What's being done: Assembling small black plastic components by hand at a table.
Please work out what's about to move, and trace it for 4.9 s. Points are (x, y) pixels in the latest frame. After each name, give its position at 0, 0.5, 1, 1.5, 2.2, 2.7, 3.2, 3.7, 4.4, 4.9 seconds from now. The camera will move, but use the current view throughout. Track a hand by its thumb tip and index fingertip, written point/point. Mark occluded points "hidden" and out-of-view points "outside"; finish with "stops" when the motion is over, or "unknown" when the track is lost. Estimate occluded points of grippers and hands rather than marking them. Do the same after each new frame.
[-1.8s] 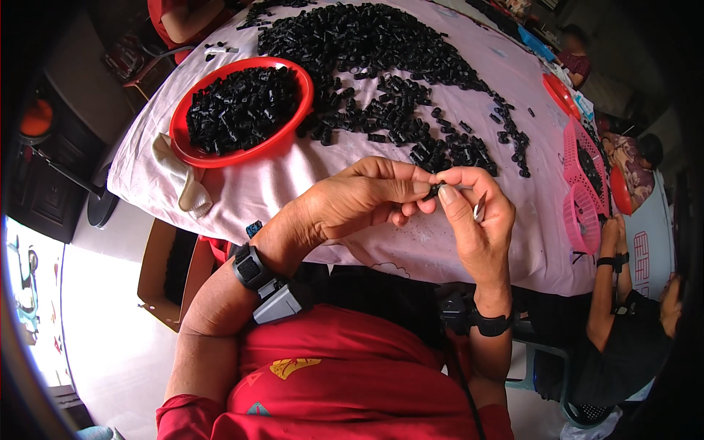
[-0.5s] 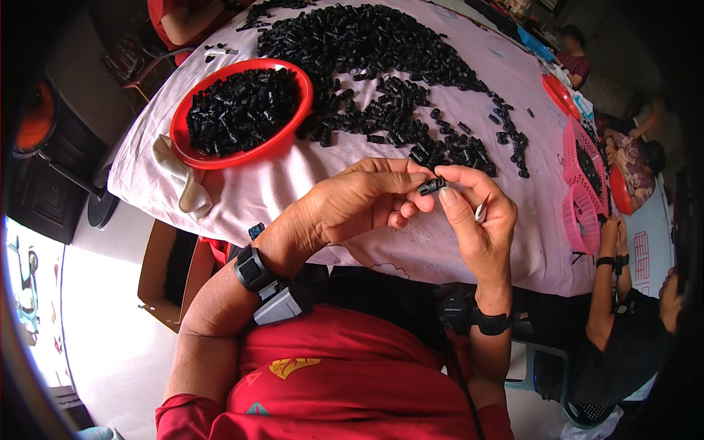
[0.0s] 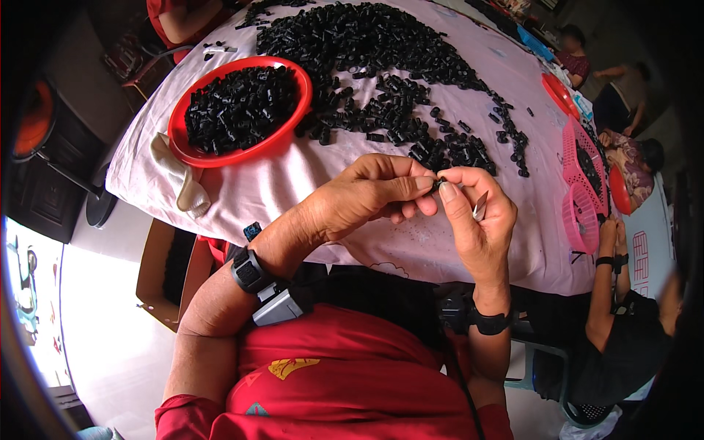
small black plastic part: hidden hidden hidden hidden (398, 163) (428, 186) (429, 187) (430, 190) (422, 188) (425, 187)
small white-handled blade: (480, 208) (482, 206) (487, 200) (483, 197) (474, 201) (467, 215) (469, 216) (460, 219) stops
left hand: (429, 179)/(436, 191) (429, 182)/(437, 184) (382, 125)/(391, 135) (294, 80)/(311, 77) (400, 174)/(404, 157) (417, 180)/(429, 171) (418, 180)/(433, 177) (427, 189)/(430, 194) (414, 180)/(424, 188) (416, 176)/(427, 183)
right hand: (448, 185)/(447, 176) (451, 181)/(446, 173) (458, 177)/(458, 170) (454, 173)/(453, 172) (443, 181)/(444, 181) (420, 204)/(434, 170) (424, 204)/(434, 169) (420, 208)/(432, 173) stops

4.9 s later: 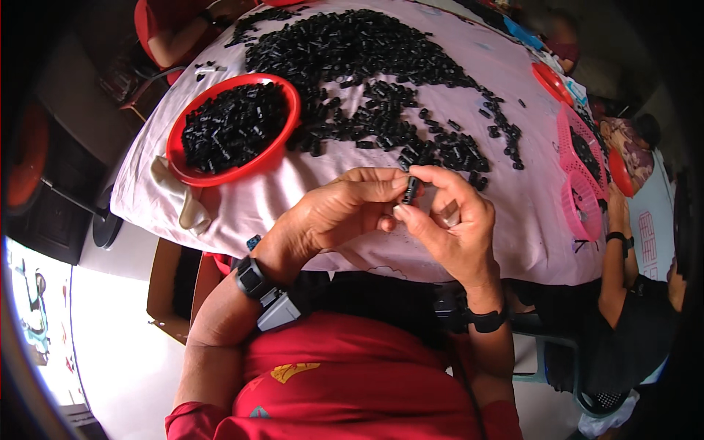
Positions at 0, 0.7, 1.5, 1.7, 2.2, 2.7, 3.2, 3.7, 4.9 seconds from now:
right hand: (407, 211)/(415, 171) (410, 212)/(420, 173) (393, 222)/(441, 202) (392, 222)/(442, 204) (392, 220)/(445, 207) (393, 219)/(446, 206) (394, 217)/(442, 206) (393, 218)/(445, 205) (412, 196)/(424, 188)

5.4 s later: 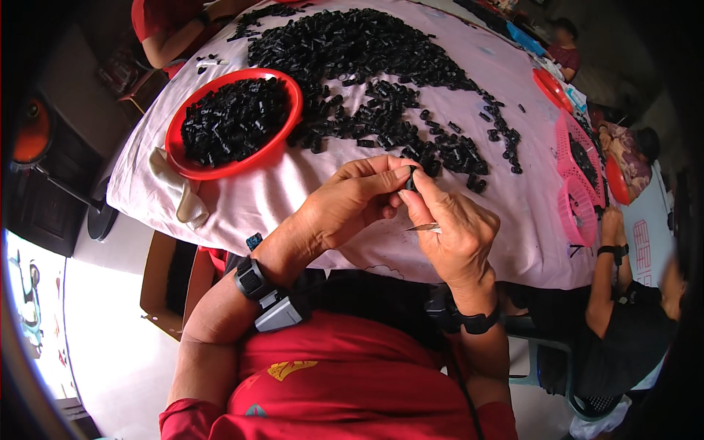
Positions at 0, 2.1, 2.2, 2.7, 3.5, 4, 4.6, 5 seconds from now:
small black plastic part: (411, 179) (420, 195) (421, 195) (418, 195) (411, 190) (418, 177) (417, 181) (415, 182)
small white-handled blade: (429, 228) (444, 210) (444, 210) (445, 209) (458, 217) (461, 215) (444, 236) (452, 236)
left hand: (401, 169)/(417, 171) (413, 185)/(430, 186) (413, 184)/(429, 185) (413, 183)/(429, 185) (407, 177)/(420, 178) (405, 169)/(421, 167) (408, 175)/(424, 174) (407, 173)/(427, 171)
right hand: (411, 194)/(420, 174) (396, 215)/(438, 205) (398, 213)/(434, 203) (397, 216)/(441, 205) (427, 194)/(432, 177) (423, 193)/(429, 183) (413, 201)/(423, 183) (407, 208)/(429, 204)

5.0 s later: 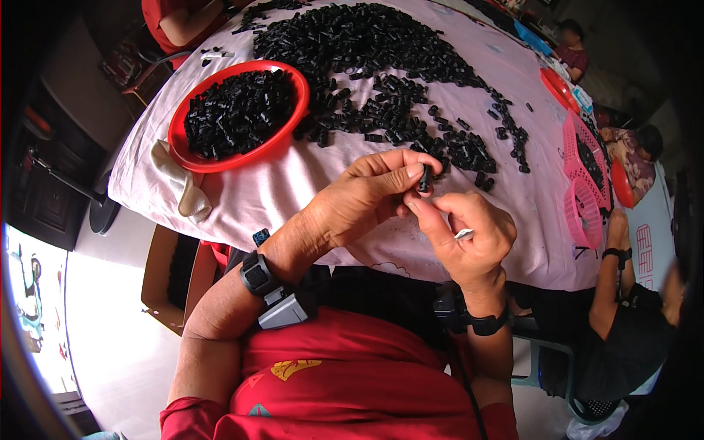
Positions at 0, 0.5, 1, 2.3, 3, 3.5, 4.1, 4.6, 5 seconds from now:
small black plastic part: (425, 178) (428, 191) (429, 192) (422, 191) (427, 186) (432, 187) (438, 187) (438, 188) hidden
small white-handled blade: (462, 234) (459, 208) (455, 208) (468, 211) (466, 209) (483, 210) (485, 210) (479, 211) (495, 199)
left hand: (417, 169)/(437, 168) (422, 179)/(444, 181) (425, 180)/(443, 185) (420, 176)/(431, 176) (420, 185)/(430, 177) (421, 180)/(437, 172) (421, 195)/(439, 171) (429, 188)/(439, 186) (251, 76)/(269, 76)
right hand: (416, 205)/(438, 201) (408, 212)/(449, 199) (404, 214)/(450, 203) (430, 196)/(430, 180) (432, 192)/(430, 182) (449, 188)/(441, 177) (451, 187)/(446, 176) (446, 188)/(440, 178) (464, 173)/(464, 165)

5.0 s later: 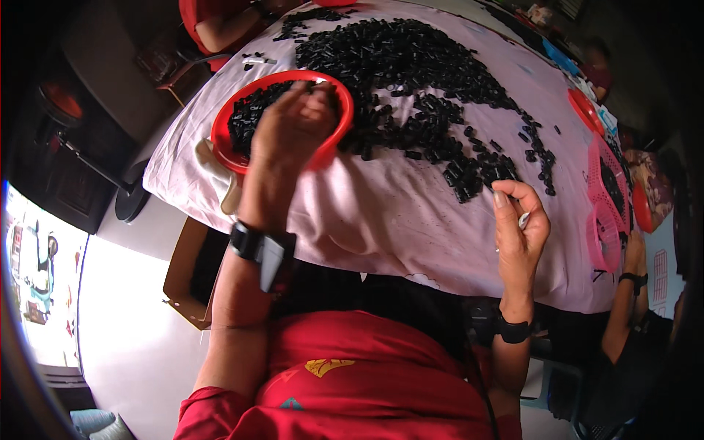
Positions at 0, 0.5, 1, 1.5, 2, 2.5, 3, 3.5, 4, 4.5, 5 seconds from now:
small white-handled blade: (524, 220) (525, 221) (513, 221) (496, 236) (510, 232) (497, 234) (496, 233) (500, 234) (501, 241) (491, 248) (488, 226)
left hand: (301, 86)/(317, 87) (440, 165)/(449, 151) (442, 165)/(446, 156) (455, 194)/(467, 203) (453, 204)/(467, 216) (452, 197)/(464, 206) (457, 195)/(465, 202) (462, 202)/(470, 205) (454, 195)/(467, 200) (453, 187)/(463, 196) (459, 198)/(470, 204)
right hand: (497, 194)/(497, 187) (502, 196)/(501, 189) (488, 198)/(490, 190) (462, 219)/(473, 186) (479, 210)/(472, 198) (460, 224)/(470, 191) (459, 222)/(472, 184) (458, 224)/(471, 187) (461, 222)/(475, 185) (456, 218)/(474, 207) (444, 229)/(481, 218)

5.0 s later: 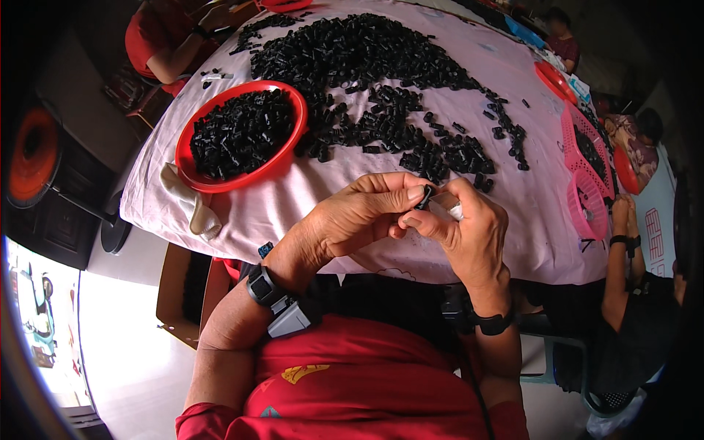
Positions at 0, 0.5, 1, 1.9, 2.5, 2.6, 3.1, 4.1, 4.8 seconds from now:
small black plastic part: (425, 197) (424, 198) (426, 196) (426, 181) (424, 199) stops
small white-handled blade: (453, 211) (452, 211) (451, 210) (468, 216) (454, 213) (455, 213) (451, 212) stops
left hand: (416, 187)/(430, 191) (418, 187)/(429, 193) (417, 188)/(426, 195) (410, 175)/(425, 178) (416, 190)/(435, 189) (417, 192)/(436, 189) (420, 191)/(438, 187) (418, 196)/(434, 191) (417, 196)/(433, 190)
right hand: (404, 222)/(446, 204) (402, 218)/(454, 210) (404, 214)/(452, 210) (431, 196)/(439, 186) (408, 218)/(444, 204) (405, 222)/(446, 204) (401, 225)/(448, 207) (401, 223)/(443, 208) (401, 220)/(441, 206)

